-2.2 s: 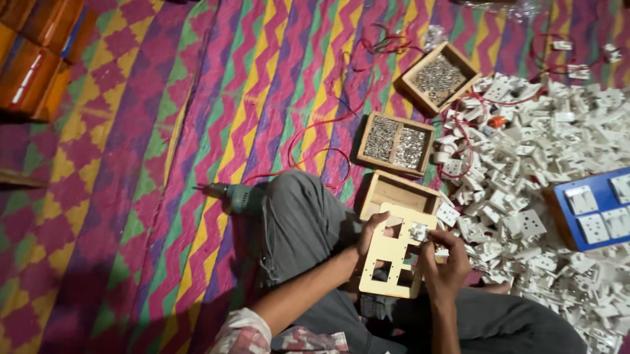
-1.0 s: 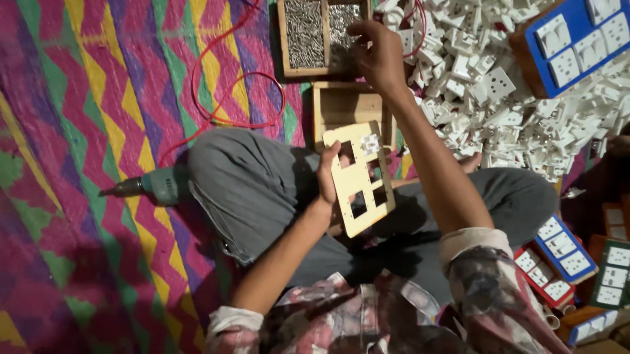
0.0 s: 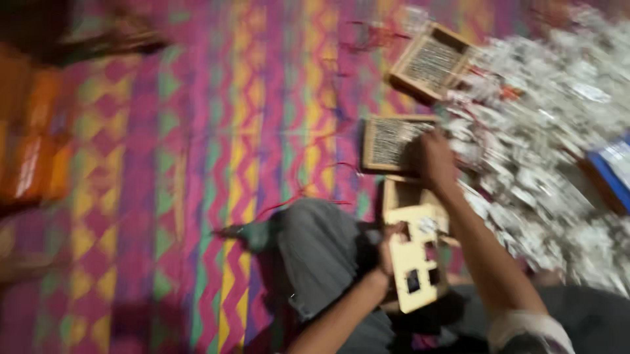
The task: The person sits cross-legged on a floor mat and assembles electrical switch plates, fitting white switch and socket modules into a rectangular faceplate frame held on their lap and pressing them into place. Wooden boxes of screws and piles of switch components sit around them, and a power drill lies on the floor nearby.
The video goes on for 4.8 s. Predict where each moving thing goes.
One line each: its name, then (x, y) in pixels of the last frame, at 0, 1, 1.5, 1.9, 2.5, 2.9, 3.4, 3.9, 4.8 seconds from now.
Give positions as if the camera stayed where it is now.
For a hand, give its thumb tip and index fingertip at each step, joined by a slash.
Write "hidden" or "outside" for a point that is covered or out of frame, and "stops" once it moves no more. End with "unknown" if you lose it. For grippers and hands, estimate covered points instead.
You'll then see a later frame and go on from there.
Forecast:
left hand: (398, 219)/(419, 228) (378, 221)/(411, 224) (386, 228)/(421, 233) (382, 226)/(414, 231) (389, 217)/(432, 225) (382, 232)/(431, 239) (387, 235)/(434, 239) (388, 236)/(434, 242) (382, 235)/(429, 237)
right hand: (415, 150)/(419, 145) (475, 214)/(472, 209) (464, 251)/(466, 243) (458, 250)/(460, 241) (463, 246)/(472, 237) (467, 256)/(471, 248) (467, 252)/(470, 244) (464, 254)/(469, 245) (462, 262)/(471, 248)

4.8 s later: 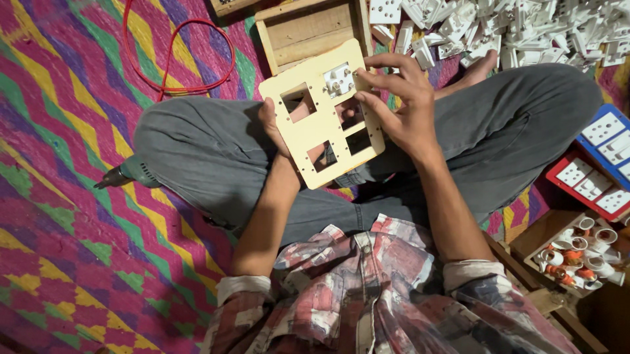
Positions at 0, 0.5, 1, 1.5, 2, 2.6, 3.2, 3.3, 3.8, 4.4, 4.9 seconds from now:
right hand: (360, 95)/(363, 73) (357, 98)/(364, 71) (363, 89)/(369, 55) (369, 80)/(369, 68) (384, 73)/(385, 66) (358, 85)/(362, 72) (365, 85)/(368, 74) (366, 84)/(368, 71) (362, 84)/(363, 72) (363, 87)/(369, 75) (368, 79)/(368, 70)

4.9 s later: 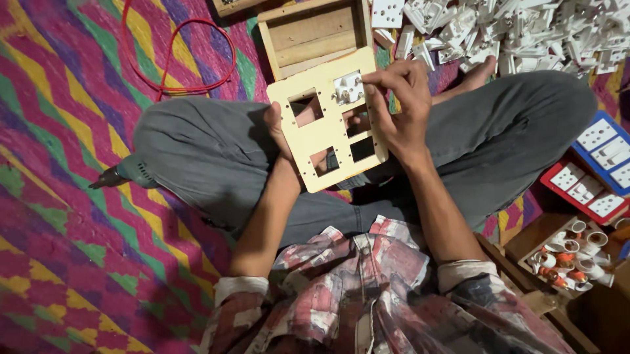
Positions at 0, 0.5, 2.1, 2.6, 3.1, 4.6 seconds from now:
cream and light blue faceplate with socket: (328, 119) (326, 120) (344, 124) (338, 122) (337, 120) (326, 116)
left hand: (270, 105)/(337, 80) (271, 106)/(337, 82) (302, 92)/(353, 80) (299, 92)/(349, 81) (297, 85)/(341, 89) (266, 97)/(336, 75)

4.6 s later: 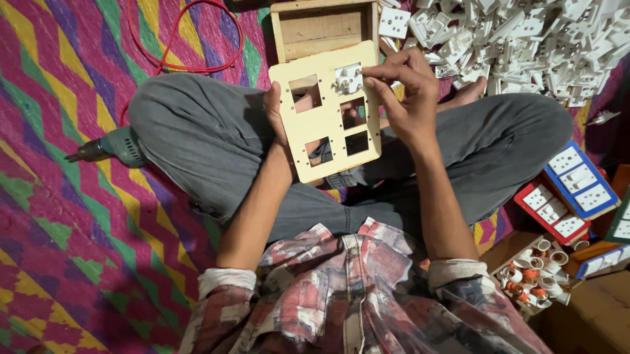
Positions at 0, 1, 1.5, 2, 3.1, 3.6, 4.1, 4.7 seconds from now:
cream and light blue faceplate with socket: (326, 112) (323, 112) (323, 111) (324, 111) (322, 111) (318, 110) (324, 98) (334, 84)
left hand: (271, 85)/(339, 74) (259, 87)/(335, 75) (259, 85)/(335, 71) (259, 85)/(336, 71) (260, 87)/(331, 74) (258, 80)/(326, 70) (266, 56)/(331, 48) (278, 59)/(312, 26)
right hand: (368, 82)/(367, 68) (365, 97)/(368, 78) (364, 92)/(375, 79) (364, 94)/(371, 72) (363, 91)/(373, 77) (355, 90)/(361, 68) (359, 76)/(371, 51) (378, 110)/(379, 93)

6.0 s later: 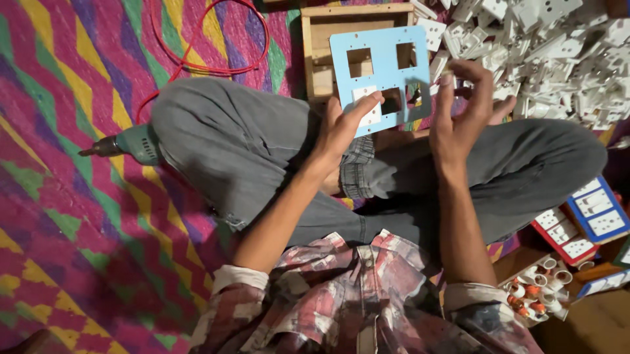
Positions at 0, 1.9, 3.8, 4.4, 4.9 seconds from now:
cream and light blue faceplate with socket: (381, 81) (355, 73) (355, 69) (359, 73) (391, 70)
white switch module: hidden hidden hidden outside (490, 73)
left hand: (376, 97)/(381, 96) (344, 97)/(353, 88) (345, 89)/(353, 84) (349, 99)/(356, 88) (369, 107)/(374, 91)
right hand: (445, 78)/(454, 67) (442, 14)/outside unknown

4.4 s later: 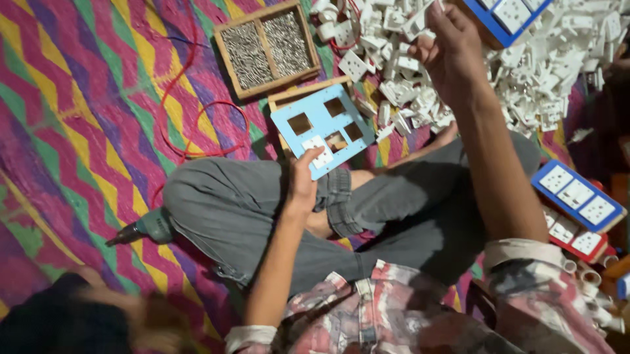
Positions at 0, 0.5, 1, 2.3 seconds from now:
cream and light blue faceplate with socket: (322, 130) (344, 122) (344, 124) (344, 102)
white switch module: (422, 19) (409, 106) (371, 150) (355, 134)
left hand: (319, 150)/(323, 142) (334, 152)/(336, 140) (343, 153)/(336, 141) (348, 128)/(334, 105)
right hand: (438, 1)/(429, 9) (410, 115)/(406, 89) (378, 150)/(376, 138) (354, 144)/(355, 125)

